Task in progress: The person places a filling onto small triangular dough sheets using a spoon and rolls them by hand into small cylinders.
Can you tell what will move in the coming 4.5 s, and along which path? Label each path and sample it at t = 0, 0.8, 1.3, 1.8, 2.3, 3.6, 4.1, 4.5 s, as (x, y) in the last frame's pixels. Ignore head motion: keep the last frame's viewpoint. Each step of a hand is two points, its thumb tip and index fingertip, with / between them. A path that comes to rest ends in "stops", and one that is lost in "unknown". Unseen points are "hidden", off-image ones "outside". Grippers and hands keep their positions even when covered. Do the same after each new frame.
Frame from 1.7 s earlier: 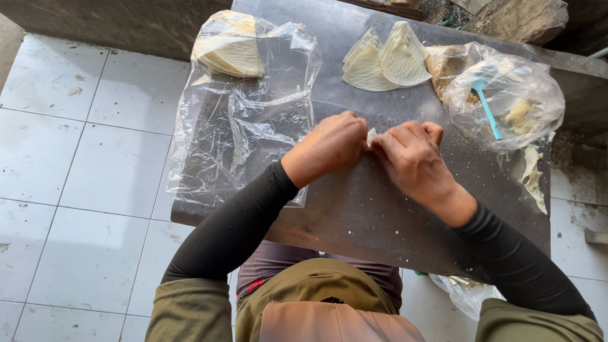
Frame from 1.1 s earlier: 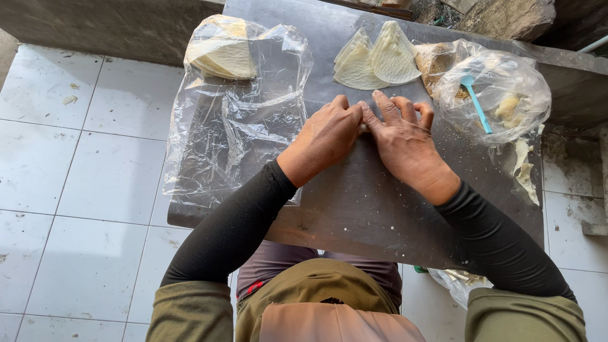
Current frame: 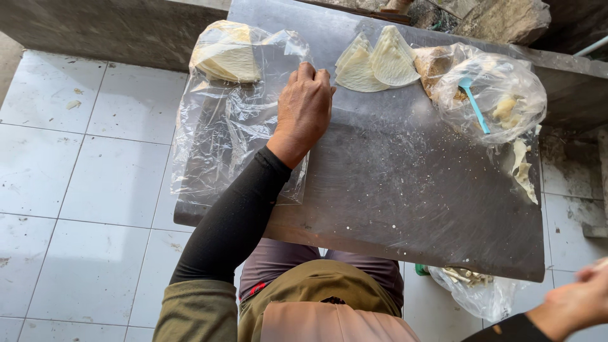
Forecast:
triangular dough sheet: (359, 72) (362, 53) (373, 106) (364, 121) stops
clear plastic bag of brown filling: (483, 92) (483, 92) (483, 92) (483, 92) (472, 87) (484, 105) (474, 114) (471, 107)
left hand: (335, 90)/(323, 85) (389, 76)/(370, 71) (360, 106)/(348, 105) (345, 126)/(339, 116) (345, 128)/(343, 118) stops

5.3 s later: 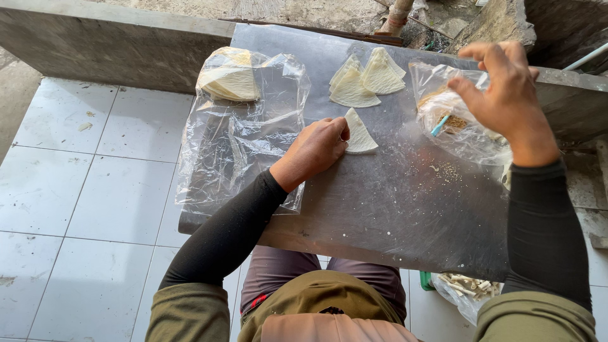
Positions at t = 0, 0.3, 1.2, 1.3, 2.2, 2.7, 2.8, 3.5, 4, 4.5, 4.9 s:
triangular dough sheet: (358, 135) (359, 135) (360, 136) (359, 136) (359, 134) (358, 131) (359, 131) (359, 131) (365, 145) (360, 145) (357, 149)
light blue plastic spoon: (444, 122) (444, 122) (444, 122) (444, 122) (447, 109) (473, 99) (483, 97) (493, 100) (500, 103) (506, 109) (506, 118)
clear plastic bag of brown filling: (463, 112) (468, 107) (465, 109) (465, 106) (470, 98) stops
left hand: (344, 142)/(343, 137) (344, 141)/(343, 137) (346, 144)/(344, 139) (346, 144)/(344, 139) (342, 142)/(345, 131) (344, 135)/(343, 128) (345, 133)/(343, 127) (348, 133)/(345, 127) (355, 149)/(354, 143) (346, 145)/(343, 135) (340, 150)/(339, 139)
right hand: (453, 78)/(470, 60) (464, 151)/(465, 136) (484, 66)/(487, 73) (498, 58)/(497, 64) (458, 115)/(452, 95) (473, 100)/(474, 99) (498, 97)/(496, 98) (504, 104)/(502, 105) (523, 107)/(516, 108) (528, 124)/(528, 124) (547, 125)/(541, 128)

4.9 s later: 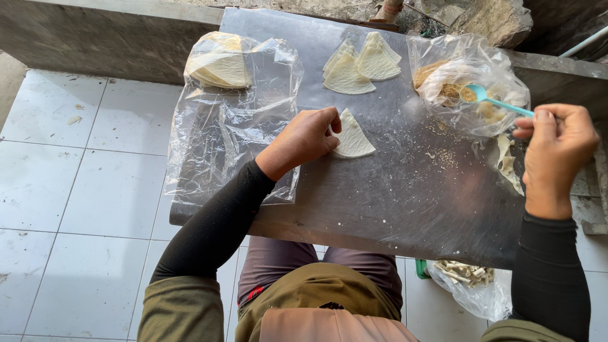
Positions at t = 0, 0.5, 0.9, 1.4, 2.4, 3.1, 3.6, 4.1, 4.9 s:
light blue plastic spoon: (503, 105) (398, 137) (376, 143) (376, 140) (470, 100) stops
left hand: (334, 140)/(333, 129) (331, 134)/(331, 126) (329, 136)/(330, 127) (329, 134)/(331, 127) (337, 138)/(338, 128) (339, 142)/(338, 133) (339, 142)/(338, 133) (344, 145)/(342, 144) (343, 156)/(342, 146)
right hand: (544, 112)/(538, 115) (440, 138)/(435, 137) (409, 154)/(409, 147) (409, 152)/(411, 145) (481, 119)/(505, 96) (374, 149)/(365, 141) (355, 151)/(354, 140) (355, 160)/(352, 146) (357, 149)/(355, 140)

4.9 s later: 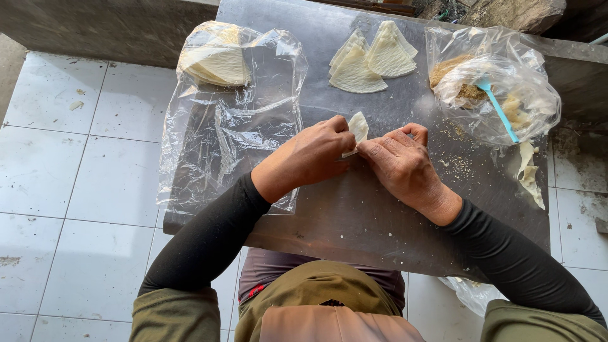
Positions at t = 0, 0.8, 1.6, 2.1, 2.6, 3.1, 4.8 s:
left hand: (346, 160)/(346, 150) (355, 145)/(349, 132) (352, 149)/(350, 145) (356, 142)/(349, 138) (354, 141)/(346, 137) (349, 130)/(344, 127) (339, 86)/(325, 84)
right hand: (363, 153)/(361, 145) (367, 152)/(365, 146) (359, 157)/(362, 149) (361, 151)/(365, 142) (363, 146)/(365, 137) (371, 142)/(362, 130) unknown

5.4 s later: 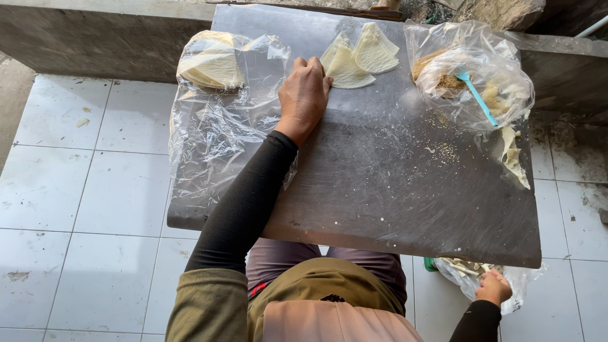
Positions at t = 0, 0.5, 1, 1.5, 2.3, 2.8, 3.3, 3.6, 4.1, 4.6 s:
triangular dough sheet: (346, 70) (353, 75) (353, 144) stops
light blue plastic spoon: (477, 97) (477, 97) (477, 97) (474, 89) (488, 99) (383, 144) (375, 149) (471, 113) (462, 95) (462, 95)
left hand: (332, 78)/(319, 76) (339, 78)/(332, 76) (333, 141)/(330, 137) (335, 143)/(332, 134) (333, 145)/(332, 136) (331, 146)/(333, 138) (331, 146)/(332, 139) (335, 145)/(334, 137) (345, 143)/(344, 137) (347, 150)/(344, 141)
right hand: (488, 265)/(495, 258) (538, 287)/(545, 282) (567, 168)/(574, 159) (482, 102)/(488, 94) (507, 110)/(503, 107) (409, 151)/(406, 143) (405, 164)/(399, 156) (487, 136)/(489, 131) (419, 142)/(420, 124) (372, 155)/(365, 147)

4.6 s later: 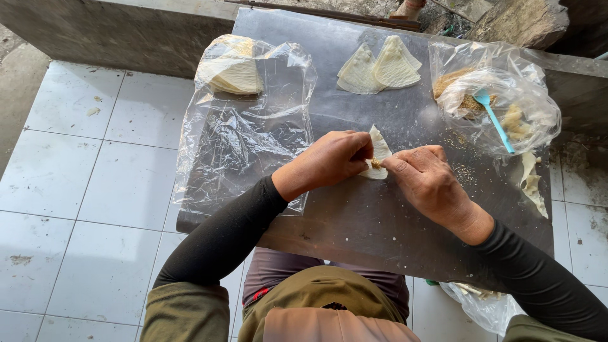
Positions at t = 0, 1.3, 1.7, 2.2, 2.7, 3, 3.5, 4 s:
triangular dough sheet: (377, 157) (377, 148) (376, 151) (376, 149) (377, 146) stops
left hand: (366, 163)/(364, 154) (370, 168)/(364, 162) (369, 158)/(364, 152) (369, 164)/(365, 157) (369, 155)/(363, 149) (365, 151)/(359, 148) (364, 147)/(359, 144) (364, 147)/(357, 142)
right hand: (392, 170)/(386, 162) (381, 172)/(381, 162) (382, 163)/(382, 155) (378, 167)/(377, 158) (378, 160)/(378, 156) (375, 160)/(377, 150) (376, 151)/(377, 144) (379, 150)/(380, 147)

